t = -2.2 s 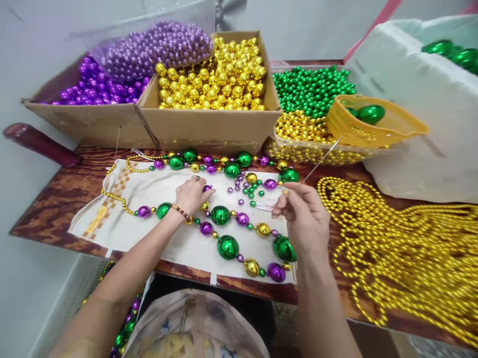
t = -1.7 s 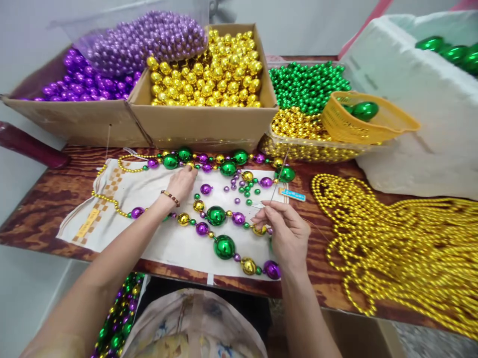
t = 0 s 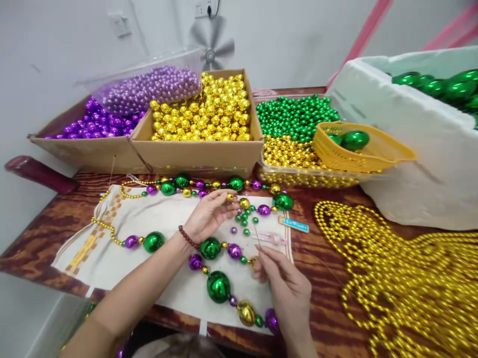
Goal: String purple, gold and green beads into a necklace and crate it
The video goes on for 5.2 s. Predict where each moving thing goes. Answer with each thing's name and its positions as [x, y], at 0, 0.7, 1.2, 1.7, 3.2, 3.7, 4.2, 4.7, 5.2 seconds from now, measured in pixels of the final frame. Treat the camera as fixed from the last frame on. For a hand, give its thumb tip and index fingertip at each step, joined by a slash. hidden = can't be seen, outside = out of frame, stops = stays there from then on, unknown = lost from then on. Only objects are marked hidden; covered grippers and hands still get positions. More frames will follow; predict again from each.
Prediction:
long beading needle: [257, 235] [235, 233] [243, 237] [234, 261] hidden [257, 244] [210, 237] stops
small gold bead: [230, 198] [214, 200] [243, 246] [236, 265] hidden [259, 257] [217, 252] [215, 259] [215, 261]
large green bead: [335, 140] [335, 140] [335, 140] [335, 140] hidden [246, 189] [187, 199] stops
left hand: [231, 195]/[234, 194] [214, 199]/[217, 194] [277, 204]/[280, 203] [264, 209]/[264, 208] [338, 152]/[340, 140] [244, 176]/[253, 178] [179, 188]/[189, 188] [175, 189]/[188, 188] [173, 189]/[189, 198]
right hand: [261, 254]/[255, 247] [244, 255]/[238, 256] [248, 260]/[239, 257] [241, 276]/[233, 279] unknown

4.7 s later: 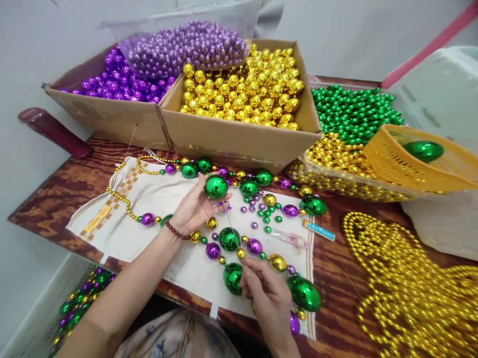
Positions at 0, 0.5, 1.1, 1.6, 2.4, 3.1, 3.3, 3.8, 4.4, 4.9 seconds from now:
long beading needle: [234, 234] [233, 232] [233, 234] [238, 226] [258, 164] [320, 155] [336, 145] [331, 147] [341, 181] [393, 199]
small gold bead: [240, 254] [242, 256] [239, 252] [241, 232] [251, 208] hidden hidden hidden hidden hidden
large green bead: [216, 187] [215, 188] [221, 193] [235, 213] [252, 195] [239, 192] [233, 190] [202, 201] [199, 204] [197, 202]
left hand: [206, 173]/[219, 174] [201, 173]/[218, 185] [209, 176]/[223, 184] [226, 201]/[237, 196] [259, 172]/[263, 178] [258, 184]/[256, 194] [251, 185]/[252, 190] [210, 190]/[208, 197] [207, 195]/[208, 199] [209, 200]/[211, 192]
right hand: [245, 266]/[238, 265] [245, 269]/[237, 268] [242, 263]/[237, 263] [239, 242]/[236, 242] [249, 215]/[250, 216] [272, 169]/[272, 172] [298, 157]/[290, 166] [279, 183]/[274, 185] [291, 190]/[283, 192] [299, 214]/[293, 211]

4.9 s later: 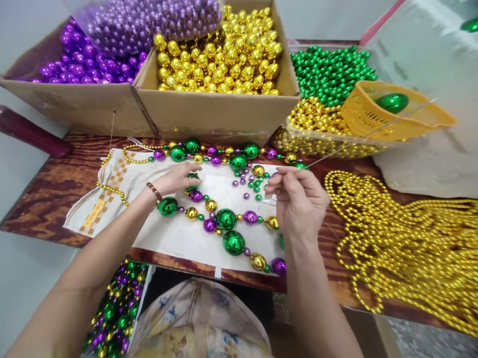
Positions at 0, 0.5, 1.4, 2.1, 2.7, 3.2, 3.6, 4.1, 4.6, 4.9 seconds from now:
long beading needle: [358, 140] [336, 167] [219, 188] [223, 186] [224, 179] [231, 195] [245, 196] [263, 197] [267, 180] [265, 182]
large green bead: [191, 182] [201, 181] stops
small lilac bead: hidden hidden [196, 160] [210, 157] [223, 172] [201, 145] [374, 340] hidden hidden hidden
left hand: [202, 178]/[203, 171] [239, 181]/[241, 181] [193, 155]/[196, 152] [211, 161]/[211, 152] [221, 168]/[227, 164] [200, 133]/[199, 141] outside [254, 151]/[254, 146] [244, 184]/[244, 184] [243, 183]/[246, 182]
right hand: [283, 172]/[277, 171] [276, 200]/[276, 194] [232, 207]/[225, 206] [229, 200]/[223, 200] [232, 198]/[224, 199] [237, 210]/[227, 210] unknown

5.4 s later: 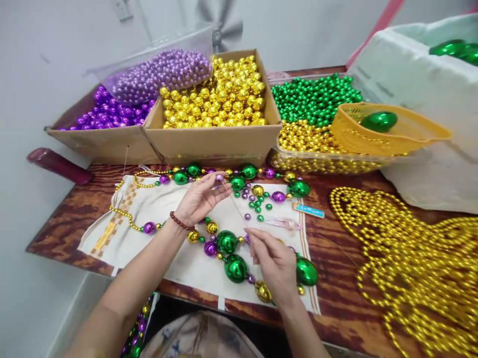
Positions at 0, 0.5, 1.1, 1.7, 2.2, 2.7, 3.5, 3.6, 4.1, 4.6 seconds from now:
long beading needle: [238, 211] [233, 211] [235, 195] [231, 199] [222, 203] [220, 204] [258, 181] [271, 193] [269, 191] [225, 202]
small lilac bead: [220, 179] [215, 181] [239, 212] [236, 215] [230, 219] [228, 219] [254, 214] [265, 223] [265, 225] [237, 224]
large gold bead: hidden hidden hidden [185, 115] [198, 168] [201, 172] [256, 201] [269, 210] [266, 213] [231, 212]
left hand: [219, 176]/[223, 174] [215, 177]/[216, 175] [180, 114]/[181, 115] [187, 105]/[182, 111] [192, 160]/[199, 162] [198, 166]/[205, 164] [200, 185]/[203, 181] [214, 192]/[219, 191] [237, 197]/[240, 197] [204, 177]/[208, 171]
right hand: [252, 237]/[243, 232] [244, 233]/[237, 231] [240, 224]/[236, 221] [239, 223]/[235, 224] [236, 229]/[230, 228] [233, 230]/[227, 228] [252, 226]/[252, 222] [259, 230]/[257, 228] [262, 233]/[259, 232] [242, 234]/[237, 234]

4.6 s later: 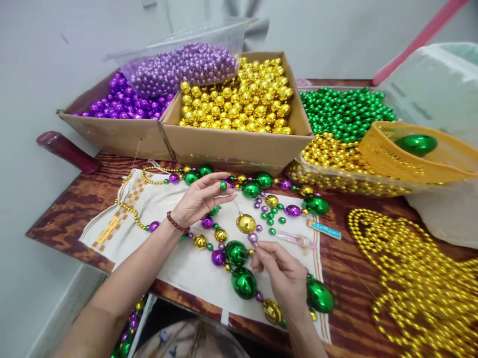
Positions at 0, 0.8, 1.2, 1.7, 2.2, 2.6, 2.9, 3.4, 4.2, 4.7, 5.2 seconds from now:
long beading needle: [240, 212] [238, 193] [260, 161] [300, 154] [281, 135] [332, 104] [245, 150] [329, 178] [336, 235] hidden hidden
purple, gold and green bead necklace: [236, 253] [236, 253] [236, 253] [236, 253] [236, 253] [236, 252] [239, 251] [236, 251] [239, 251] [243, 251] [246, 252]
small lilac bead: [252, 238] [249, 225] hidden hidden hidden hidden hidden hidden hidden hidden hidden
large gold bead: [246, 224] [245, 211] [255, 190] [233, 191] [212, 192] [195, 193] [185, 197] [173, 199] [165, 209] stops
small green bead: [223, 186] [241, 199] hidden hidden hidden hidden hidden hidden [155, 204] stops
left hand: [223, 185]/[227, 178] [241, 192]/[245, 193] [268, 171]/[268, 178] [260, 170]/[258, 182] [224, 180]/[222, 186] [199, 186]/[200, 191] [186, 192]/[189, 194] [172, 190]/[171, 192] [168, 188]/[167, 191] [167, 196]/[170, 202] [135, 173]/[133, 171]
right hand: [258, 250]/[251, 249] [251, 229]/[254, 213] [273, 200]/[279, 182] [272, 157]/[273, 159] [238, 155]/[244, 157] [281, 128]/[285, 140] [226, 161]/[230, 167] [303, 195]/[303, 195] [322, 243]/[323, 244] [173, 198]/[178, 205] [170, 179]/[174, 187]

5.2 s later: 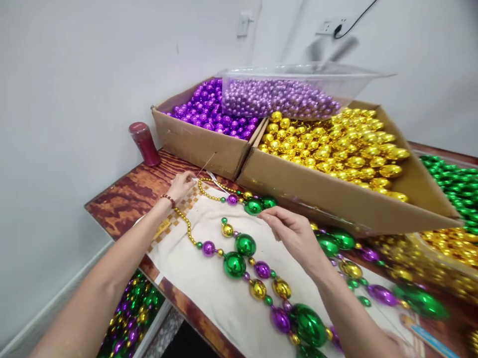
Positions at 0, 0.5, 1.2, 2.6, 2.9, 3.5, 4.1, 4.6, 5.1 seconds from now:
purple, gold and green bead necklace: [307, 324] [303, 323] [265, 312] [305, 325] [307, 325] [307, 326] [304, 325] [280, 319] [280, 318]
large gold bead: [228, 230] [228, 230] [228, 230] [228, 230] [228, 230] [228, 230] [228, 230] [228, 230] [219, 234]
pink thread snips: [397, 347] [397, 347] [397, 347] hidden [235, 204] [245, 209] [269, 224] [296, 260] [296, 260]
left hand: [196, 181]/[195, 179] [200, 215]/[200, 219] [223, 231]/[219, 228] [211, 235]/[208, 242] [209, 235]/[207, 242] [205, 236]/[204, 242] [226, 223]/[221, 230] [215, 218]/[212, 220] [212, 219]/[214, 218]
right hand: [262, 212]/[258, 220] [266, 212]/[261, 218] [215, 188]/[212, 192] unknown

